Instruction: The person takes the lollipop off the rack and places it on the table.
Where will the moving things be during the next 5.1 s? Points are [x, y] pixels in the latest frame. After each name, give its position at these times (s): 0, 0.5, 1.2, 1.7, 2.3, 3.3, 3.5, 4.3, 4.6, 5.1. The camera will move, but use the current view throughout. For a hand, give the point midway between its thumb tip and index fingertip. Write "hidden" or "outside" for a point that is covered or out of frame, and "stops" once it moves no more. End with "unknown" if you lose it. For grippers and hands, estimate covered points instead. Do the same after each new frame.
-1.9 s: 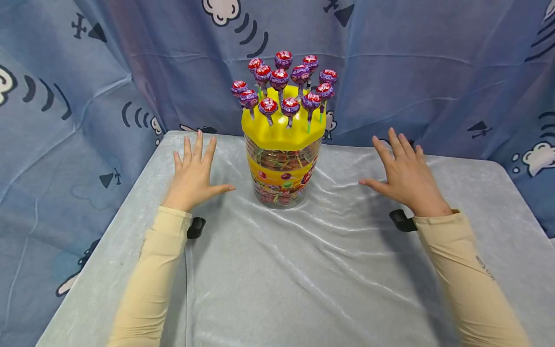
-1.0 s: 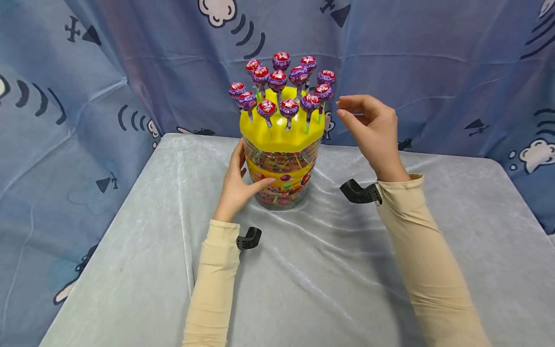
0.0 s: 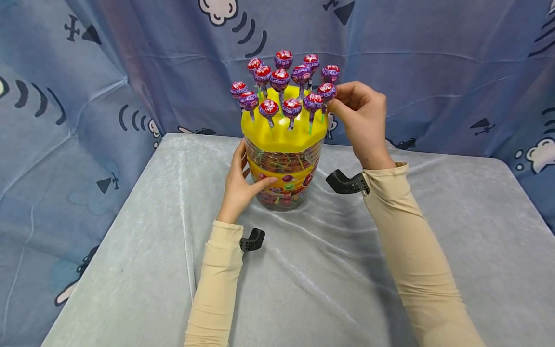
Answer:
purple lollipop with yellow stick: [330, 75] [336, 72] [352, 99] [345, 141] [334, 172] [327, 183] stops
right hand: [336, 97] [338, 90] [351, 116] [347, 154] [341, 183] [341, 192] [341, 193] [347, 177] [345, 168] [343, 137]

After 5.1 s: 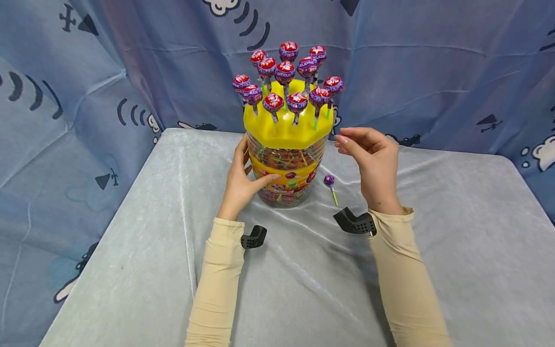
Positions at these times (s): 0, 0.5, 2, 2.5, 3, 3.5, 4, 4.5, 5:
purple lollipop with green stick: [333, 88] [333, 89] [334, 77] [345, 83] [347, 103] [351, 123] [349, 148] [346, 162] [343, 177]
right hand: [349, 134] [341, 111] [339, 99] [348, 105] [350, 124] [355, 142] [356, 163] [353, 175] [353, 188]

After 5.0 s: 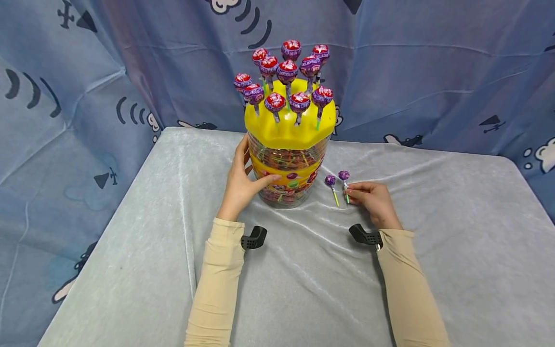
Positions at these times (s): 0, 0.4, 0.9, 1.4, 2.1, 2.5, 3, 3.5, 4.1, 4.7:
right hand: [354, 189] [356, 190] [354, 191] [355, 189] [359, 169] [353, 152] [339, 127] [329, 119] [327, 116] [331, 108]

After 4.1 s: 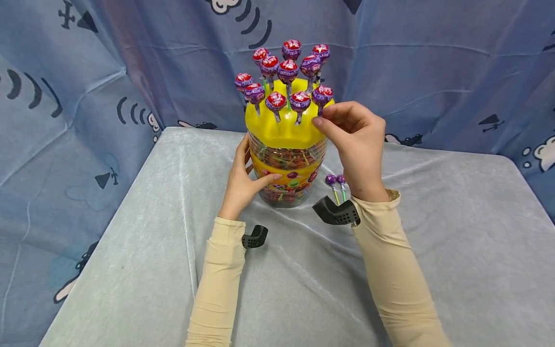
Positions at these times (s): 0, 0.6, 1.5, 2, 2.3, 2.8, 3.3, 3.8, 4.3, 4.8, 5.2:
purple lollipop with green stick: [322, 99] [329, 90] [350, 96] [367, 121] [372, 136] [365, 152] [364, 158] [358, 172] [355, 178] [352, 181] [351, 181]
right hand: [327, 116] [332, 107] [351, 114] [366, 137] [372, 151] [367, 164] [368, 171] [363, 182] [361, 187] stops

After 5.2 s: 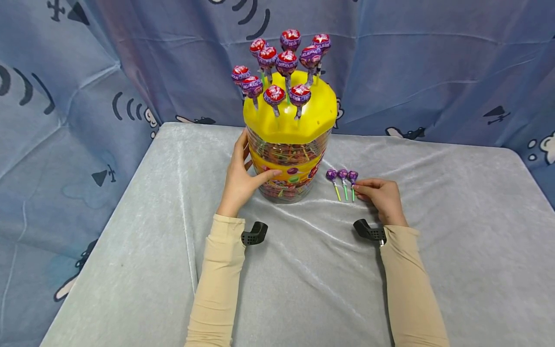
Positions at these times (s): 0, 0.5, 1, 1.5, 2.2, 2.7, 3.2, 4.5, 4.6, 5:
purple lollipop with yellow stick: [322, 43] [322, 43] [322, 43] [322, 43] [322, 43] [322, 43] [322, 45] [353, 56] [357, 64] [364, 90]
right hand: [361, 186] [364, 181] [361, 161] [358, 128] [342, 91] [332, 76] [326, 74] [347, 78] [350, 86] [359, 110]

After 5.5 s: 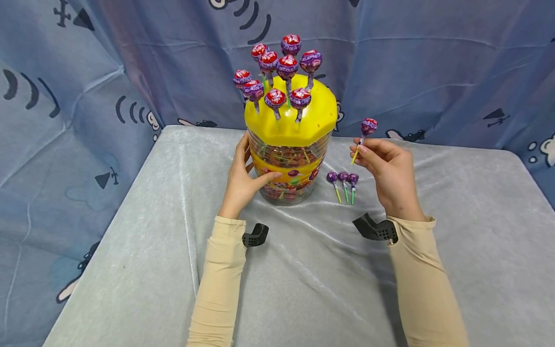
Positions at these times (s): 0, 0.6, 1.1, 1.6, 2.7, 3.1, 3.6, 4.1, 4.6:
purple lollipop with yellow stick: [368, 129] [378, 157] [374, 173] [367, 180] [363, 183] [362, 183] [362, 183] [362, 183] hidden
right hand: [367, 145] [376, 169] [374, 185] [372, 190] [374, 190] [373, 186] [370, 159] [352, 126] [330, 94]

